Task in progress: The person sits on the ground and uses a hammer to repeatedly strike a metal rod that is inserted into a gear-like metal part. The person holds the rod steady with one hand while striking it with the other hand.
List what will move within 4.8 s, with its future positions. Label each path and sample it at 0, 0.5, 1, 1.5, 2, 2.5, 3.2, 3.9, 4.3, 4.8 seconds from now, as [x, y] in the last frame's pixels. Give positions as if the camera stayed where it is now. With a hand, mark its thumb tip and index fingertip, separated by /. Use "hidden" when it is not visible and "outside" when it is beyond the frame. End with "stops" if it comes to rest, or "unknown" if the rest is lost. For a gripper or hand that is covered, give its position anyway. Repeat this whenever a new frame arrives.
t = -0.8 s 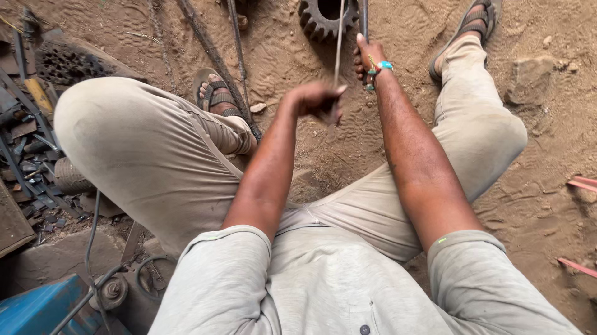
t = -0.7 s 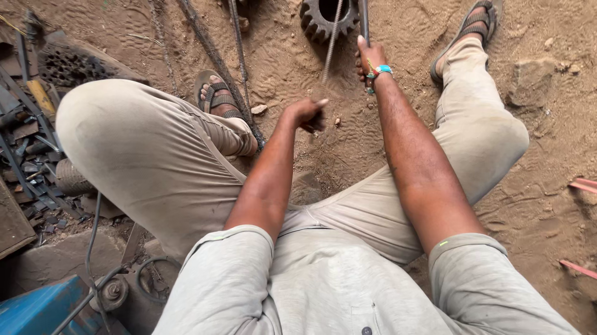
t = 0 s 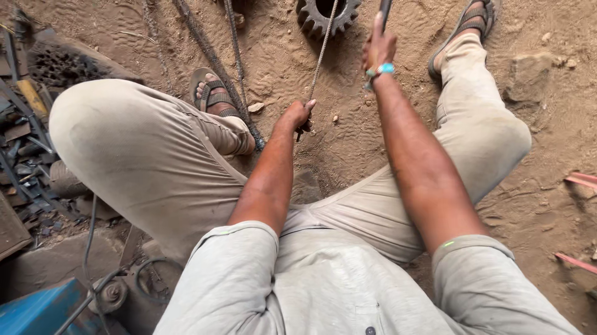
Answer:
thin metal rod: [322, 54] [344, 48] [329, 51] [325, 54] [337, 52] [337, 53] [320, 57] [344, 43] [345, 41] [322, 54]
hammer with dark metal handle: [383, 13] [368, 20] [367, 18] [363, 27] [364, 22] [363, 26] [360, 34] [348, 32] [349, 32] [361, 34]
left hand: [322, 95]/[316, 109] [356, 61]/[354, 79] [334, 89]/[327, 106] [323, 95]/[315, 107] [346, 72]/[342, 90] [347, 76]/[341, 95] [322, 81]/[321, 98] [353, 40]/[358, 61] [351, 29]/[358, 50] [329, 56]/[332, 77]
right hand: [381, 2]/[367, 35] [364, 20]/[355, 52] [362, 8]/[355, 37] [359, 15]/[356, 45] [363, 22]/[352, 54] [358, 21]/[351, 55] [360, 17]/[353, 45] [359, 34]/[346, 52] [357, 43]/[342, 54] [352, 20]/[351, 49]

